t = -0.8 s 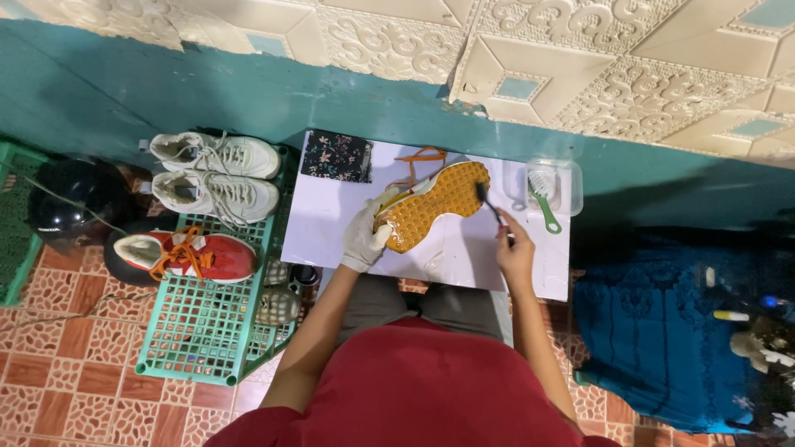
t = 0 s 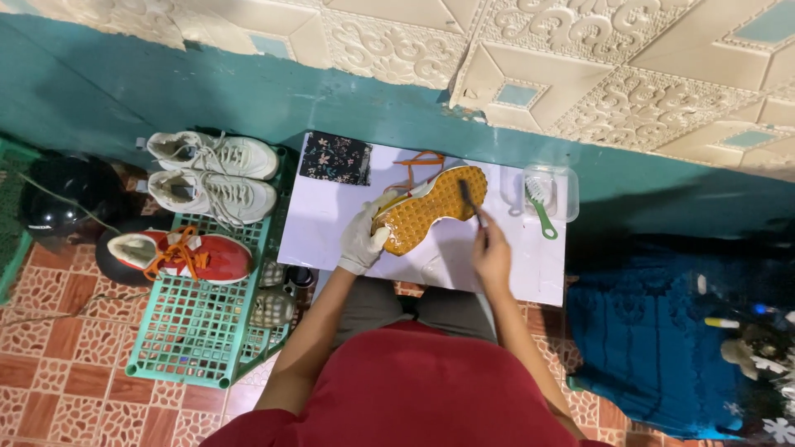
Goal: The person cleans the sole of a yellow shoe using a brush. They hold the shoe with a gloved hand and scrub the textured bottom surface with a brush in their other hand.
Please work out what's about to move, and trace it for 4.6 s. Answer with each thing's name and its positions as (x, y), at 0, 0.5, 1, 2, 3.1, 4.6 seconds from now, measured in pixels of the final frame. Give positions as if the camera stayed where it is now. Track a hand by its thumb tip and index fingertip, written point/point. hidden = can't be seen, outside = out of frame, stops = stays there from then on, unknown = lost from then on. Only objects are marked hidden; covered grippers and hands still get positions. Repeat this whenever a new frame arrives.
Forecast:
black toothbrush: (475, 209) (558, 207) (573, 187) (461, 226) (401, 268) (414, 258)
right hand: (482, 229)/(479, 209) (559, 231)/(564, 211) (580, 209)/(579, 193) (474, 251)/(464, 228) (416, 282)/(406, 276) (429, 274)/(417, 260)

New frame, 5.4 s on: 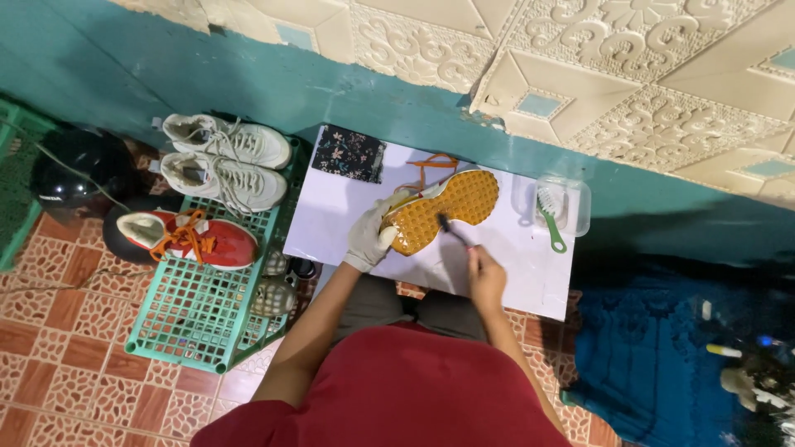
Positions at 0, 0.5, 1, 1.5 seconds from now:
black toothbrush: (461, 240) (456, 240) (483, 231) (487, 229)
right hand: (471, 250)/(469, 256) (461, 255)/(462, 261) (489, 249)/(488, 254) (493, 246)/(492, 251)

